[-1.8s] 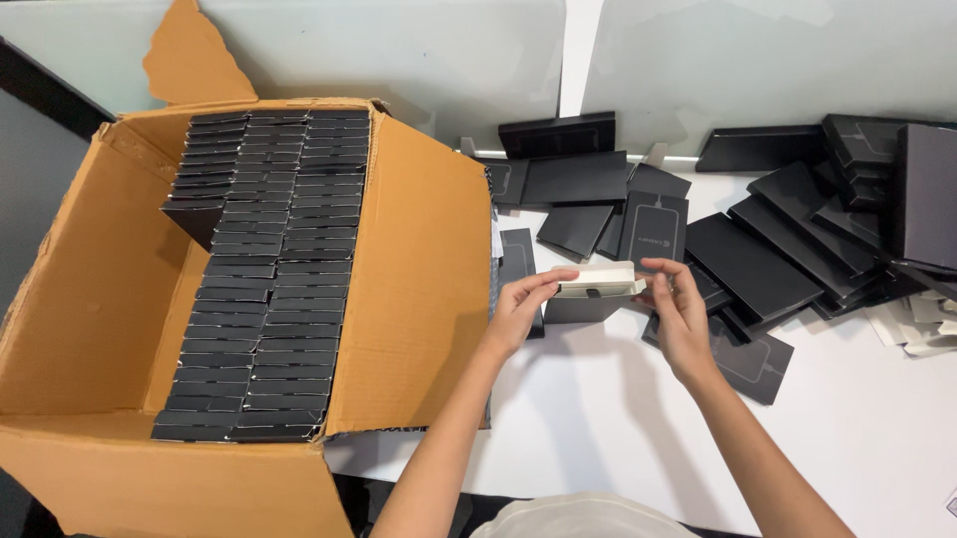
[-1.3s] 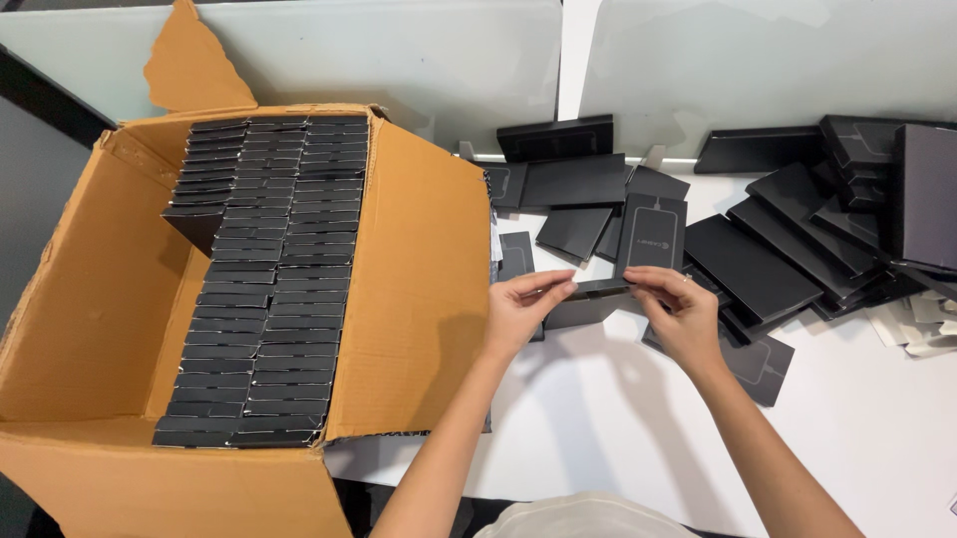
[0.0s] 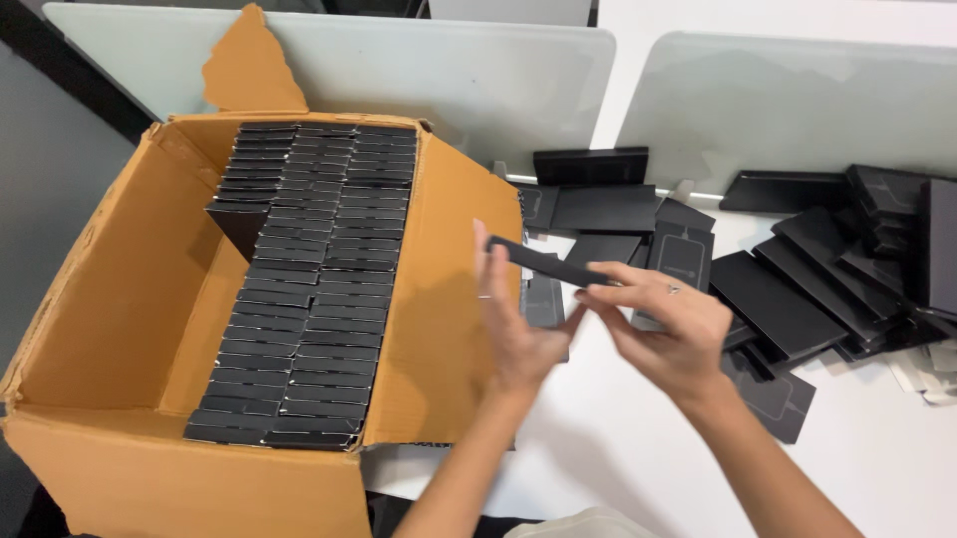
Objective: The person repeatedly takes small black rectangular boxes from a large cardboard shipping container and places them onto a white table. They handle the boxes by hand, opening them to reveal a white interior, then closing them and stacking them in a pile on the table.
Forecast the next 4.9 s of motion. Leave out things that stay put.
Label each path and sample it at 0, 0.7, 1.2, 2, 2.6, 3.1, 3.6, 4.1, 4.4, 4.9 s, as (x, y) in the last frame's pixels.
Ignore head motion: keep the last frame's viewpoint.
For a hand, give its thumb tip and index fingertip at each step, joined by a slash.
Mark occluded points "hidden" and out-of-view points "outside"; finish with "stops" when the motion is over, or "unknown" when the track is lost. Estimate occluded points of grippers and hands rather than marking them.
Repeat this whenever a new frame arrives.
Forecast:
slim black product box: (550, 265) (109, 201) (233, 215) (241, 226) stops
slim black product box: (544, 297) (544, 297) (544, 297) (596, 338) (600, 338) (600, 348) stops
left hand: (594, 293)/(497, 244) (189, 208)/(50, 179) (259, 216)/(216, 189) (589, 396)/(592, 344) (589, 356)/(586, 333) (591, 351)/(586, 328) (592, 346)/(586, 335) (590, 327)/(588, 318) (595, 354)/(592, 324) (578, 362)/(595, 330)
right hand: (590, 293)/(599, 284) (433, 281)/(419, 254) (482, 291)/(477, 267) (591, 416)/(612, 370) (633, 355)/(630, 326) (640, 345)/(630, 329) (640, 336)/(633, 327) (637, 349)/(634, 318) (637, 352)/(634, 327) (634, 344)/(630, 320)

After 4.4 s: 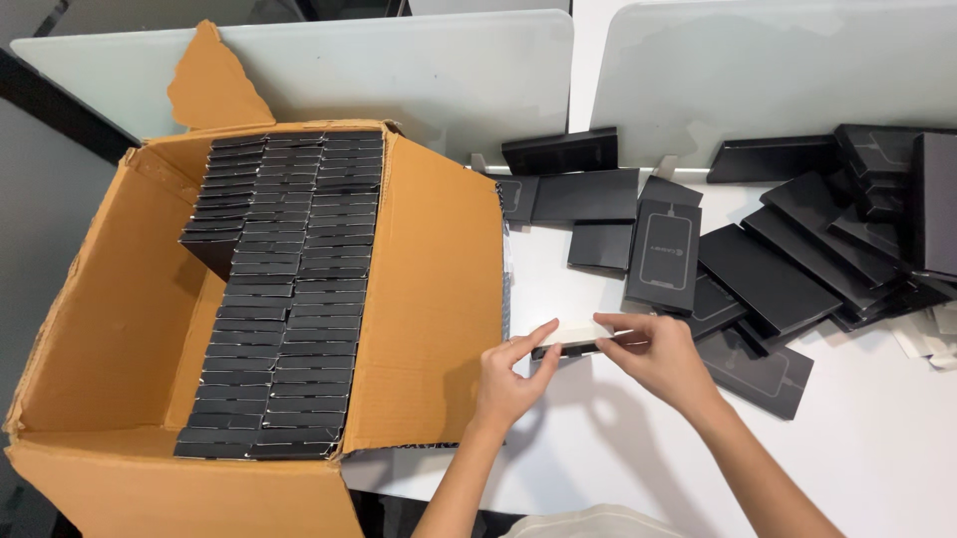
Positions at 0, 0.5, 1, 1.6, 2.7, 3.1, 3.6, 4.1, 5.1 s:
left hand: (558, 349)/(554, 319) (543, 358)/(557, 325) (526, 340)/(546, 318) (524, 334)/(544, 310) (526, 335)/(547, 315) (526, 337)/(547, 318) (517, 331)/(516, 299) (539, 332)/(537, 306) (547, 344)/(548, 322)
right hand: (602, 343)/(599, 318) (599, 335)/(595, 312) (614, 324)/(601, 327) (615, 343)/(582, 346) (625, 364)/(581, 350) (607, 359)/(573, 351) (609, 339)/(595, 327) (607, 330)/(600, 310) (606, 339)/(594, 322)

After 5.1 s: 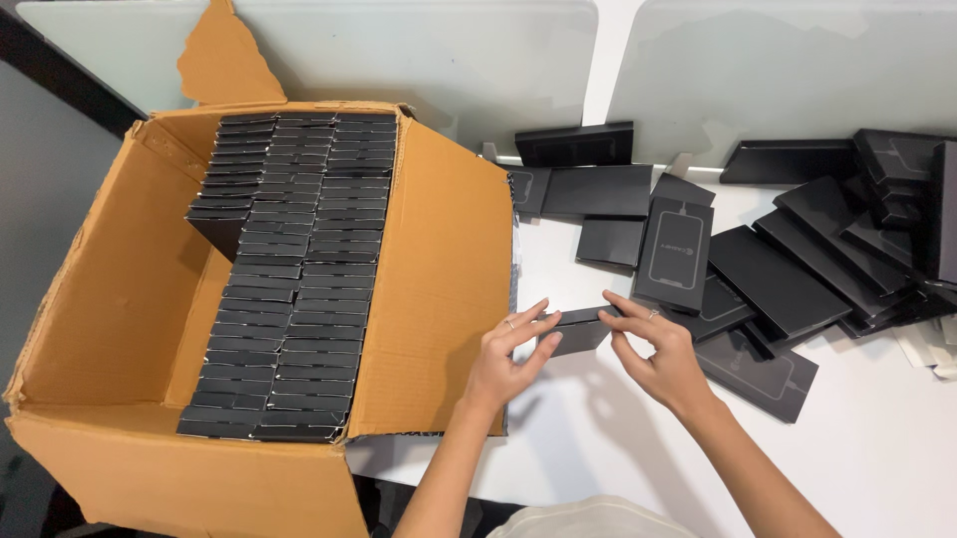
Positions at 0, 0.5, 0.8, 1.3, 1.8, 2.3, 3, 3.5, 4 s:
slim black product box: (580, 330) (535, 302) (301, 252) (148, 246) (221, 244) stops
slim black product box: (674, 253) (674, 253) (674, 253) (674, 253) (674, 253) (674, 253) (657, 251) (600, 330) (566, 339)
left hand: (556, 337)/(557, 316) (574, 337)/(508, 273) (376, 260)/(232, 267) (209, 251)/(104, 222) (236, 249)/(177, 215) (299, 233)/(271, 196) (560, 322)/(563, 293) (582, 335)/(580, 302) (552, 353)/(546, 325)
right hand: (615, 335)/(603, 317) (573, 340)/(576, 328) (484, 336)/(481, 318) (429, 301)/(413, 290) (424, 298)/(407, 283) (547, 321)/(552, 285) (657, 286)/(668, 269) (615, 335)/(615, 303) (593, 344)/(586, 328)

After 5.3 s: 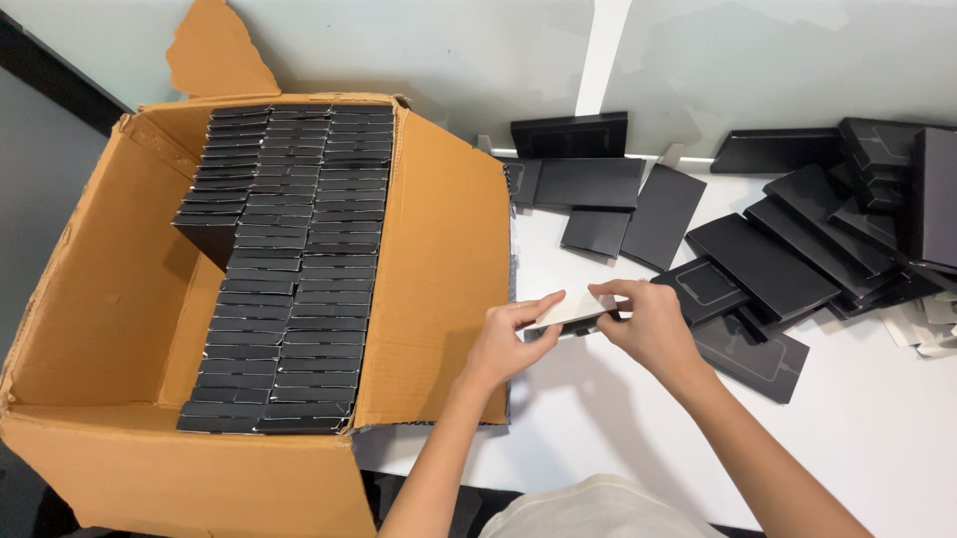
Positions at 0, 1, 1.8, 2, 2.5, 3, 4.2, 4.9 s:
slim black product box: (576, 314) (559, 308) (556, 306) (555, 306) (555, 304) (555, 304) (553, 307) (301, 238)
left hand: (560, 327)/(565, 290) (520, 310)/(543, 281) (518, 301)/(539, 294) (514, 297)/(537, 293) (513, 295)/(537, 291) (517, 300)/(533, 286) (531, 306)/(536, 293) (373, 243)/(229, 295)
right hand: (603, 319)/(593, 286) (600, 309)/(589, 285) (611, 316)/(572, 307) (611, 317)/(571, 323) (604, 309)/(561, 307) (615, 287)/(598, 279) (592, 307)/(584, 294) (518, 288)/(529, 240)

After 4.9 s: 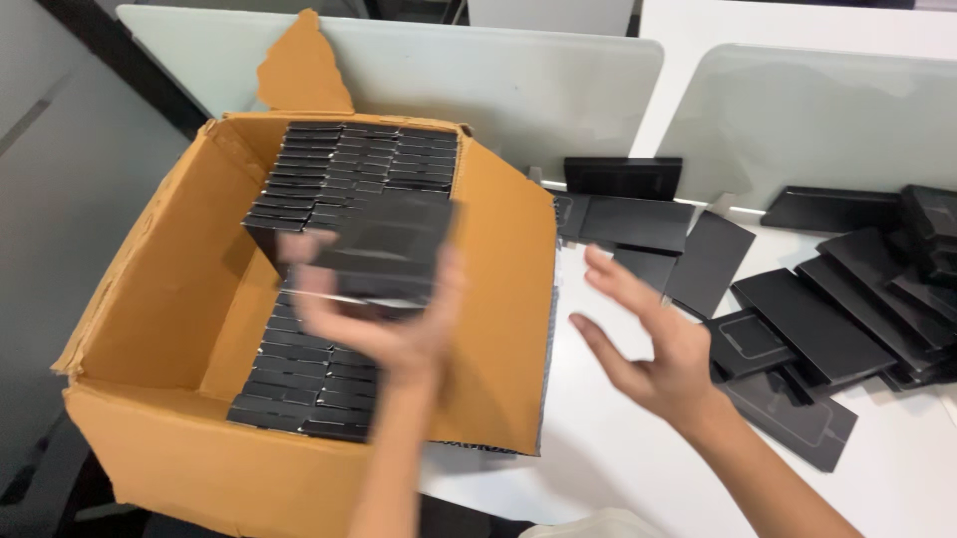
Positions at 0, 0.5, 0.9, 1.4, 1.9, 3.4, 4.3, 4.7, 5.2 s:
slim black product box: (386, 251) (251, 241) (280, 234) (269, 249) stops
slim black product box: (746, 342) (746, 342) (746, 342) (727, 330) (703, 321) (643, 341) (639, 334) stops
plain black flat box: (810, 327) (810, 327) (810, 327) (810, 327) (774, 318) (821, 319) stops
left hand: (445, 261)/(328, 298) (290, 248)/(198, 213) (284, 227)/(269, 210) (520, 272)/(505, 229) (607, 353)/(602, 318) (610, 325)/(612, 322) (605, 334)/(616, 319) (608, 337)/(615, 323) (606, 317)/(617, 318)
right hand: (579, 319)/(598, 275) (542, 285)/(543, 256) (541, 288)/(543, 259) (671, 364)/(711, 321) (683, 357)/(686, 334) (656, 348)/(668, 318) (681, 342)/(668, 323) (686, 356)/(644, 340) (686, 364)/(647, 354)

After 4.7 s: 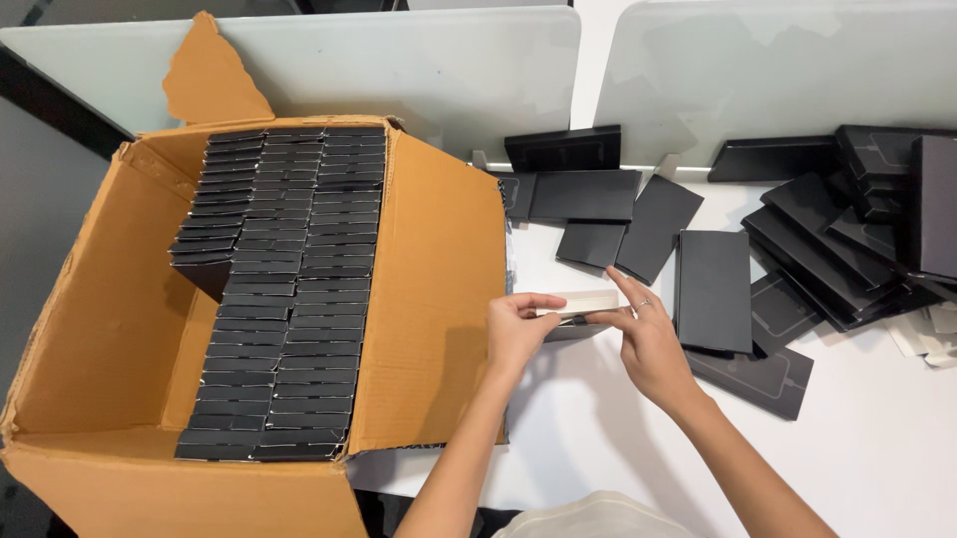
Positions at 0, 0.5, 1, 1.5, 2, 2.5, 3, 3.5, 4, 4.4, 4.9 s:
slim black product box: (577, 317) (577, 316) (575, 317) (575, 318) (576, 318) (576, 319) (567, 312) (584, 305) (594, 293) (594, 303) (599, 328)
left hand: (555, 320)/(561, 305) (550, 302)/(561, 301) (532, 307)/(560, 301) (527, 307)/(559, 304) (540, 315)/(559, 297) (548, 312)/(536, 294) (621, 340)/(556, 276) (606, 339)/(563, 264) (566, 339)/(523, 264) (598, 354)/(533, 272) (569, 322)/(572, 307)
right hand: (632, 329)/(590, 319) (633, 337)/(594, 332) (629, 330)/(586, 314) (633, 337)/(591, 326) (630, 299)/(614, 286) (608, 312)/(609, 297) (594, 309)/(595, 307) (623, 297)/(617, 295) (665, 280)/(655, 276) (644, 289)/(640, 278) (614, 322)/(600, 303)

